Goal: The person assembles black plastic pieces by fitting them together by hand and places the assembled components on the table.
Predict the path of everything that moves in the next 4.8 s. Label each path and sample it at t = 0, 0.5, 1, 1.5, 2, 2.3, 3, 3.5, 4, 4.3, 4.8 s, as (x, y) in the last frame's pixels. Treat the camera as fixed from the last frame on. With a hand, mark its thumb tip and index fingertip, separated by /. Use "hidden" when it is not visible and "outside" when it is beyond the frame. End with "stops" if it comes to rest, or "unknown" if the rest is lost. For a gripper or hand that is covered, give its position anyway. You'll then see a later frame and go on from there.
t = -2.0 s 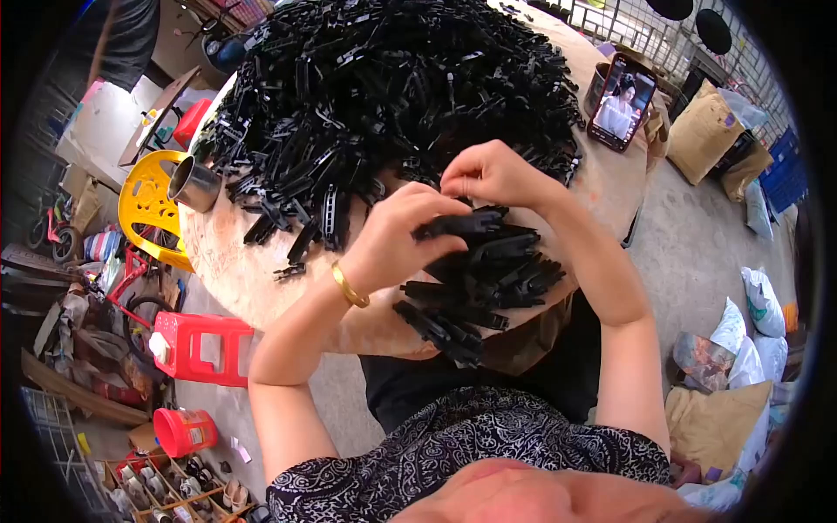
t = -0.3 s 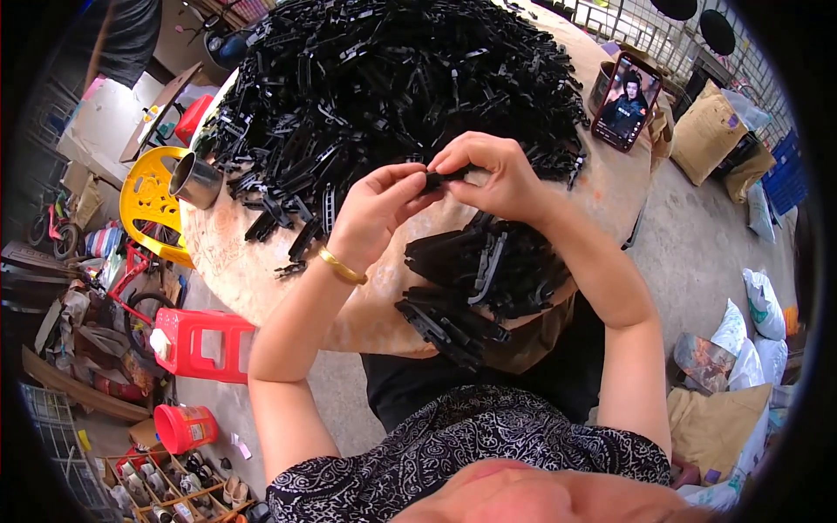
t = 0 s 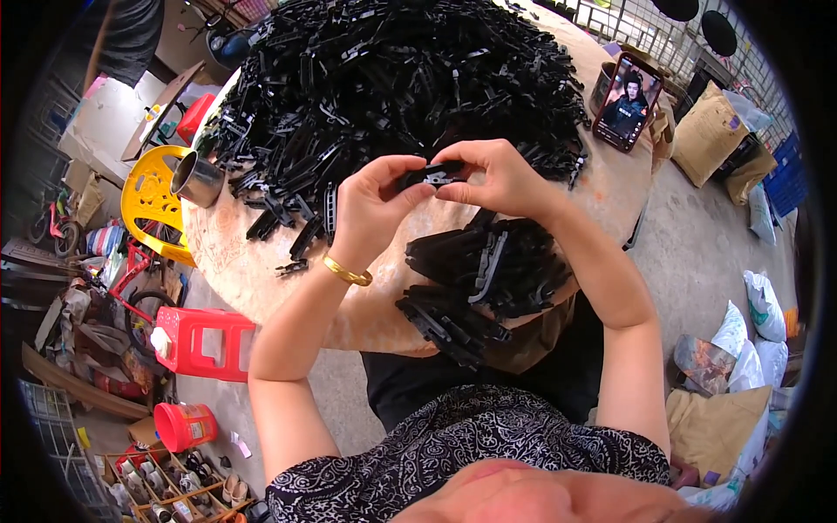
black plastic clip: (432, 175) (433, 179) (446, 223) hidden hidden hidden hidden hidden hidden hidden hidden
black plastic clip: hidden hidden hidden (377, 188) (406, 156) (416, 164) (428, 179) (428, 179) hidden hidden hidden
black plastic clip: hidden hidden hidden hidden hidden hidden hidden hidden hidden (397, 160) (426, 171)
left hand: (424, 187)/(419, 163) (427, 192)/(425, 169) (353, 212)/(321, 204) (374, 195)/(362, 191) (398, 162)/(394, 142) (413, 174)/(411, 153) (421, 190)/(418, 167) (425, 194)/(426, 167) (419, 200)/(434, 183) (402, 168)/(395, 154) (427, 178)/(419, 157)
right hand: (441, 197)/(437, 163) (447, 197)/(445, 172) (451, 214)/(460, 206) (443, 186)/(443, 178) (445, 159)/(428, 150) (447, 163)/(431, 154) (437, 198)/(436, 170) (446, 186)/(438, 177) (457, 193)/(446, 180) (454, 182)/(451, 172) (447, 181)/(452, 181)

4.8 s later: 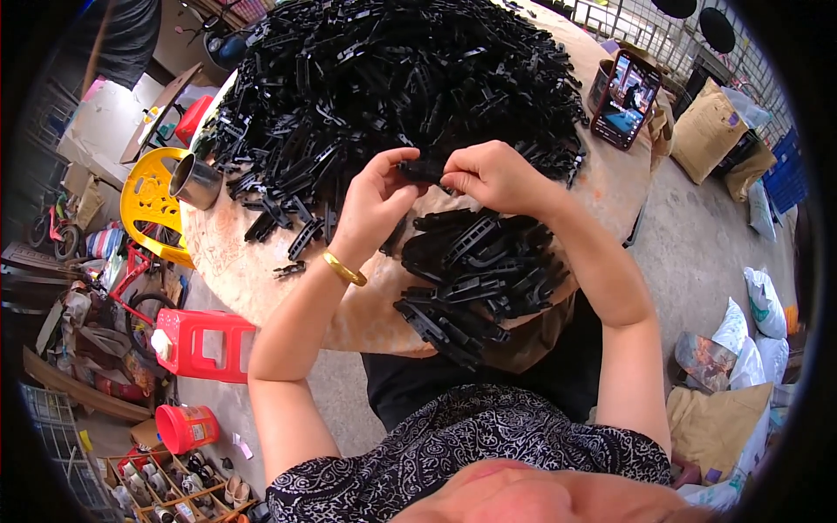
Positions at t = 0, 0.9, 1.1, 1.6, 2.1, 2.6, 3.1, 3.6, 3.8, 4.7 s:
black plastic clip: (422, 171) (430, 179) (428, 180) (431, 227) hidden hidden hidden hidden hidden hidden
black plastic clip: hidden hidden hidden hidden (396, 177) (372, 143) (397, 151) (423, 158) (419, 169) (432, 167)
left hand: (424, 178)/(416, 157) (422, 190)/(421, 165) (422, 196)/(415, 169) (319, 275)/(283, 216) (401, 187)/(382, 164) (375, 138)/(372, 124) (377, 149)/(384, 141) (401, 158)/(412, 144) (423, 171)/(422, 150) (423, 181)/(421, 157)
right hand: (444, 181)/(449, 181) (441, 193)/(443, 170) (438, 197)/(439, 173) (448, 225)/(444, 216) (445, 213)/(449, 212) (431, 195)/(413, 189) (439, 215)/(423, 203) (442, 150)/(439, 149) (437, 160)/(435, 152) (444, 180)/(444, 157)

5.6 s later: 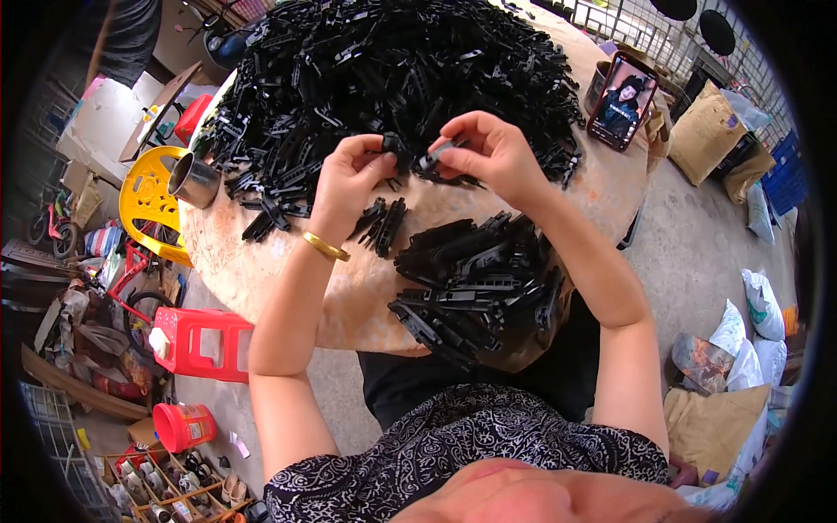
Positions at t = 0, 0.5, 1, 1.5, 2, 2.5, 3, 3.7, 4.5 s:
black plastic clip: (395, 150) (430, 164) (428, 165) (424, 170) (448, 235) hidden hidden hidden hidden
black plastic clip: hidden hidden hidden hidden (391, 211) (419, 173) (422, 170) (414, 169) (435, 174)
left hand: (391, 156)/(390, 147) (409, 163)/(415, 144) (413, 178)/(408, 153) (413, 184)/(409, 155) (383, 225)/(379, 203) (422, 163)/(419, 142) (397, 161)/(401, 150) (392, 155)/(402, 156) (420, 181)/(416, 159)
right hand: (444, 152)/(440, 133) (439, 171)/(444, 155) (435, 186)/(433, 150) (433, 184)/(437, 165) (462, 236)/(467, 226) (436, 171)/(435, 159) (441, 161)/(433, 155) (443, 168)/(436, 164) (439, 186)/(433, 162)

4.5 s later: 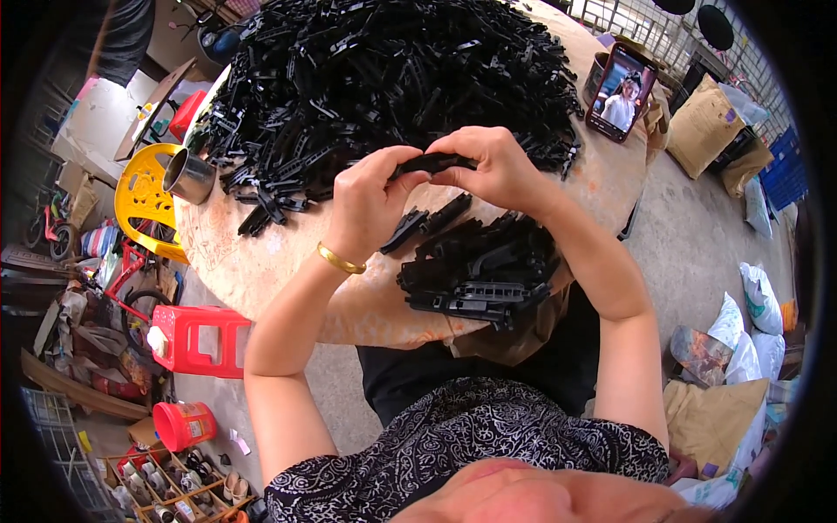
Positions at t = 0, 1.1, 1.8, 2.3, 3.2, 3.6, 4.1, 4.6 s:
bunch of black plastic clips: (477, 271) (525, 304) hidden hidden hidden hidden hidden hidden
small bunch of black plastic clips: hidden hidden (501, 250) (501, 250) (501, 250) (501, 250) (510, 278) hidden
brown sack: (507, 341) hidden (499, 325) (498, 318) (507, 316) (502, 321) (504, 346) (504, 346)
left hand: (418, 171)/(414, 148) (517, 360)/(501, 278) (432, 332)/(438, 317) (437, 337)/(446, 329) (464, 368)/(465, 369) (484, 379)/(495, 369) (310, 233)/(286, 202) (365, 190)/(311, 153)
right hand: (438, 176)/(431, 151) (530, 345)/(520, 293) (496, 370)/(495, 360) (473, 368)/(478, 367) (557, 325)/(557, 322) (552, 316)/(560, 270) (507, 326)/(500, 291) (518, 325)/(518, 311)

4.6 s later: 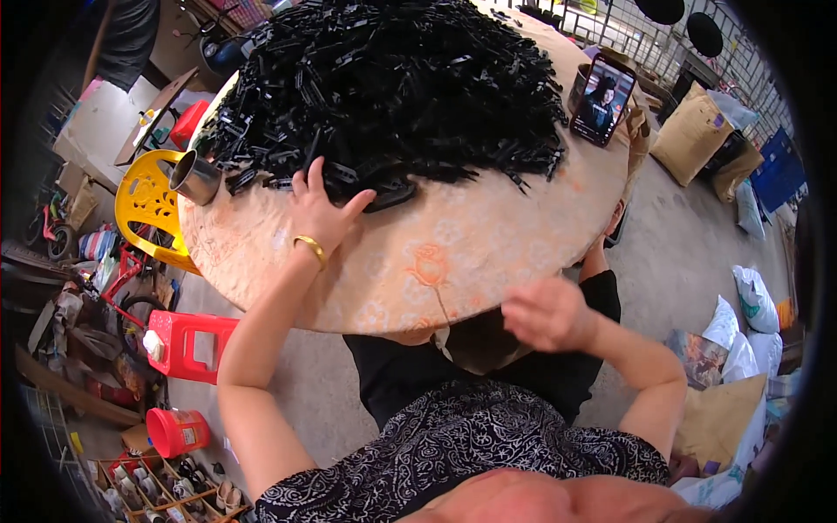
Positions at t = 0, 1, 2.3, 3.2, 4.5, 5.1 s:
black plastic clip: hidden hidden (428, 168) (465, 232) stops
left hand: (366, 194)/(316, 158) (397, 162)/(403, 130) (408, 183)/(409, 162) (423, 188)/(425, 170) (407, 167)/(410, 154) (412, 171)/(406, 146)
right hand: (512, 320)/(511, 306) (446, 126)/(445, 119) (435, 183)/(430, 158) (450, 141)/(451, 135) (429, 157)/(437, 151) (429, 166)/(425, 159)

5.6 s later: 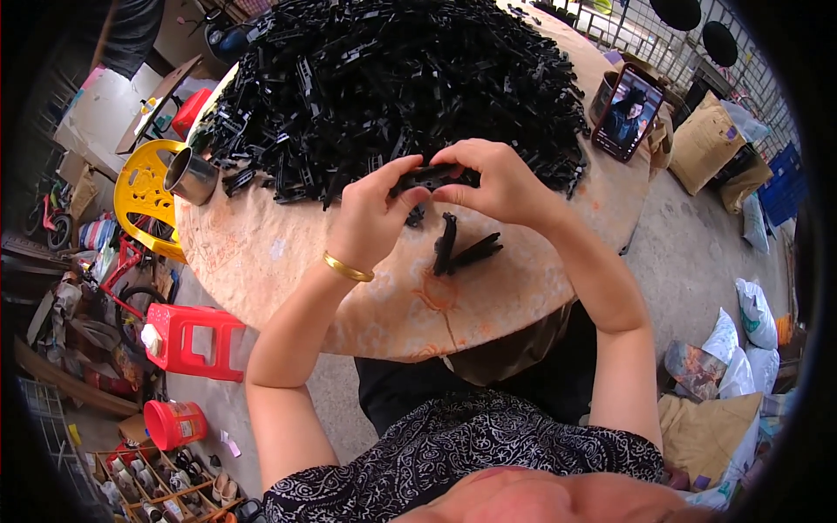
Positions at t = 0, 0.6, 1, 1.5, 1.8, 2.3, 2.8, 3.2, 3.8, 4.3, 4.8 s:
black plastic clip: (434, 177) (434, 182) (445, 187) (494, 287) stops
black plastic clip: (445, 243) (445, 243) (445, 243) (445, 239) (415, 187) (423, 175) (434, 179) (440, 188) (489, 269) stops
black plastic clip: hidden hidden hidden hidden hidden hidden hidden hidden hidden (431, 129) (425, 161)
left hand: (424, 192)/(420, 163) (425, 198)/(423, 166) (432, 206)/(430, 185) (450, 233)/(428, 223) (406, 181)/(416, 181) (420, 182)/(419, 172) (420, 197)/(414, 174) (422, 201)/(420, 176) (462, 215)/(453, 203) (427, 130)/(435, 128) (424, 169)/(422, 161)
right hand: (439, 197)/(436, 166) (446, 195)/(444, 168) (457, 203)/(448, 173) (477, 203)/(478, 193) (469, 159)/(455, 137) (448, 172)/(442, 166) (443, 179)/(438, 146) (445, 203)/(442, 177) (492, 206)/(502, 186) (477, 132)/(468, 119) (449, 167)/(447, 155)

